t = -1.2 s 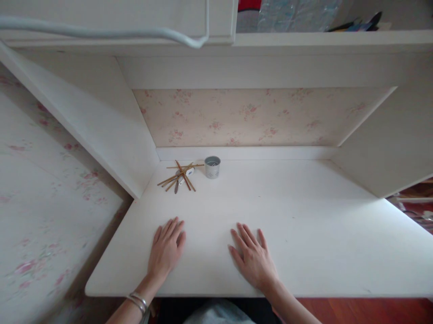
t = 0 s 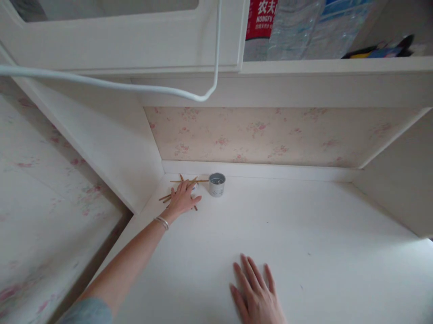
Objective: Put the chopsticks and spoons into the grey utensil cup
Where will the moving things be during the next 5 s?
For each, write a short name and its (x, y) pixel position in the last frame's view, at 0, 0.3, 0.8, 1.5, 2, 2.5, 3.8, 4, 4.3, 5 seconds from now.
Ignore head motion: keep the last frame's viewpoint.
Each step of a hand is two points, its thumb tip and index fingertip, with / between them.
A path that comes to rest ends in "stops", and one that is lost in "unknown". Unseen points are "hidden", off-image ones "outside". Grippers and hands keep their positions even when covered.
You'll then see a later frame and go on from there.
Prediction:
grey utensil cup: (217, 184) (217, 184) (217, 184) (217, 184) (217, 184) (217, 185) (239, 227) stops
dark brown wooden chopstick: hidden hidden hidden (177, 243) (181, 236) (182, 237) (182, 237) (182, 237) (181, 238) (192, 212)
brown wooden chopstick: hidden hidden hidden (189, 264) (189, 246) stops
light wooden chopstick: (190, 181) (190, 181) (188, 192) (189, 228) (190, 216) stops
light wooden chopstick: hidden hidden hidden (171, 250) (176, 242) stops
light wooden chopstick: hidden hidden hidden (168, 246) (169, 238) stops
white ceramic spoon: (194, 187) (193, 189) (194, 206) (196, 242) (194, 235) stops
left hand: (199, 197)/(195, 184) (200, 190)/(196, 178) (194, 200)/(194, 191) (200, 246)/(197, 225) (189, 252)/(188, 236) (170, 283)/(169, 267) (173, 282)/(174, 270) (176, 273)/(179, 266) (184, 244)/(188, 239) (195, 220)/(195, 216)
right hand: (234, 290)/(232, 263) (235, 287)/(232, 262) (235, 287)/(233, 263) (238, 267)/(237, 266) (228, 225)/(225, 218) (217, 194)/(220, 185) (245, 242)/(242, 231) (254, 245)/(253, 235) (274, 283)/(270, 285) (268, 281)/(261, 284)

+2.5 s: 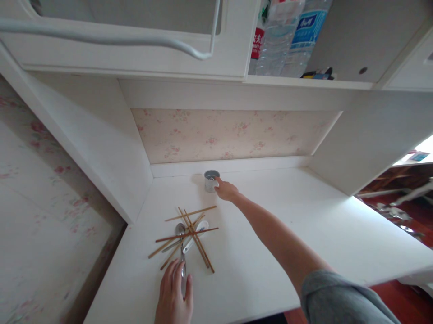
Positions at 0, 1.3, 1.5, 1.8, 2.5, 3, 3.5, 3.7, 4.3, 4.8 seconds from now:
grey utensil cup: (212, 181) (240, 212) (241, 212) (241, 212) (241, 212) (241, 212) (241, 212) (241, 212) (240, 223) (240, 223)
dark brown wooden chopstick: (187, 234) (187, 234) (187, 234) (188, 236) (198, 206) (233, 183) (235, 194) (236, 192) (236, 204) (237, 202)
left hand: (190, 276)/(185, 262) (193, 274)/(190, 264) (196, 263)/(196, 258) (196, 237)/(198, 233) (208, 209)/(206, 206) (243, 178)/(238, 178) (243, 195)/(239, 193) (251, 210)/(237, 194) (252, 228)/(233, 203) (251, 226)/(231, 205)
right hand: (216, 188)/(217, 180) (250, 221)/(245, 213) (258, 220)/(254, 214) (277, 245)/(273, 250) (272, 246)/(266, 251) (272, 243)/(265, 250) (270, 242)/(266, 252) (270, 243)/(264, 251) (267, 246)/(262, 253) (268, 246)/(265, 256)

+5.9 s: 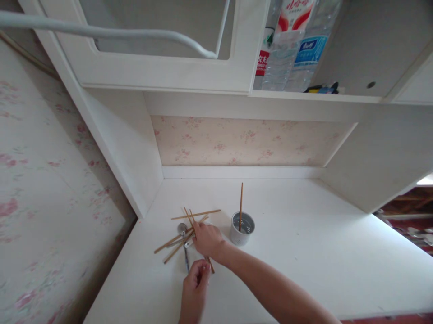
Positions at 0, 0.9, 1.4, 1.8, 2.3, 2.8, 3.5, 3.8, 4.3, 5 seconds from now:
brown wooden chopstick: (201, 237) (253, 187) (247, 204) (243, 206) stops
light wooden chopstick: (194, 229) (194, 229) (194, 229) (194, 229) (194, 229) (202, 244) (205, 230) (229, 189) (238, 204) (239, 207)
left hand: (209, 264)/(210, 270) (215, 266)/(215, 272) (218, 266)/(216, 271) (219, 266)/(218, 272) (220, 266)/(218, 273) (204, 234)/(201, 240) (213, 214)/(210, 222) (236, 183)/(231, 181) (242, 199)/(243, 202) (237, 218)/(234, 214)
right hand: (196, 237)/(195, 228) (250, 189)/(246, 189) (248, 205)/(243, 210) (246, 207)/(240, 213) (247, 209)/(241, 209) (265, 236)/(260, 237) (267, 239)/(261, 249) stops

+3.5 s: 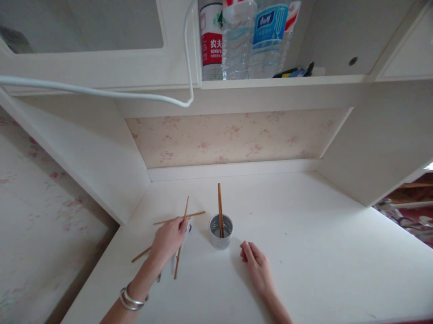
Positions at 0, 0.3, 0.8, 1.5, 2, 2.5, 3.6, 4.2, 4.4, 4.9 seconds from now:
light wooden chopstick: (182, 236) (199, 193) (216, 207) stops
light wooden chopstick: (179, 218) (179, 218) (179, 218) (179, 218) (179, 218) (179, 218) (231, 194) (222, 209) stops
left hand: (187, 220)/(186, 227) (200, 188)/(199, 185) (217, 203)/(220, 204) (209, 223)/(209, 218) (204, 270)/(207, 275) (202, 272)/(205, 277) (204, 270)/(205, 277) (205, 270)/(207, 278) (206, 270)/(207, 277) (170, 237)/(171, 239)
right hand: (245, 243)/(241, 254) (245, 243)/(240, 254) (245, 242)/(240, 254) (245, 244)/(240, 255) (188, 242)/(186, 242) (170, 220)/(173, 215) (230, 193)/(230, 193) (224, 211)/(222, 211) (229, 214)/(228, 211) (247, 241)/(244, 240)

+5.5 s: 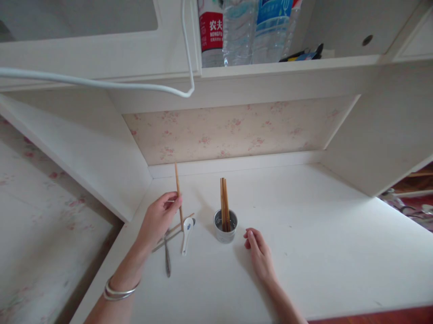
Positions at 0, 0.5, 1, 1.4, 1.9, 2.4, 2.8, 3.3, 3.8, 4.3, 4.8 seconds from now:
light wooden chopstick: (179, 198) (217, 200) (220, 205) stops
light wooden chopstick: (168, 235) (168, 235) (168, 235) (168, 235) (168, 235) (166, 236) (173, 218) (182, 197) (229, 182) (236, 194) (257, 187)
left hand: (182, 199)/(181, 197) (219, 200)/(219, 201) (222, 207)/(222, 208) (212, 228)/(211, 230) (211, 271)/(216, 272) (208, 268)/(208, 275) (208, 268)/(208, 276) (209, 269)/(208, 277) (212, 271)/(211, 280) stops
right hand: (251, 233)/(246, 235) (251, 233)/(245, 237) (250, 232)/(246, 237) (254, 235)/(249, 238) (176, 248)/(175, 249) (170, 230)/(171, 232) (175, 215)/(175, 216) (184, 197)/(181, 200) (223, 185)/(225, 179) (233, 191)/(232, 193) (255, 184)/(247, 179)

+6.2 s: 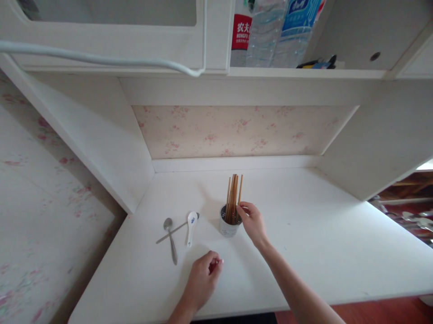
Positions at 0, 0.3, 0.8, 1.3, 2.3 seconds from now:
long thin metal spoon: (178, 229) (178, 229) (179, 228) (180, 228) (182, 217)
left hand: (221, 260)/(220, 268) (220, 258)/(218, 266) (190, 224)/(188, 228) (194, 215)/(192, 219) (189, 213)/(190, 216)
right hand: (238, 205)/(237, 205) (237, 207)/(237, 206) (250, 223)/(248, 221) (251, 230)/(248, 229) (250, 231)/(246, 231)

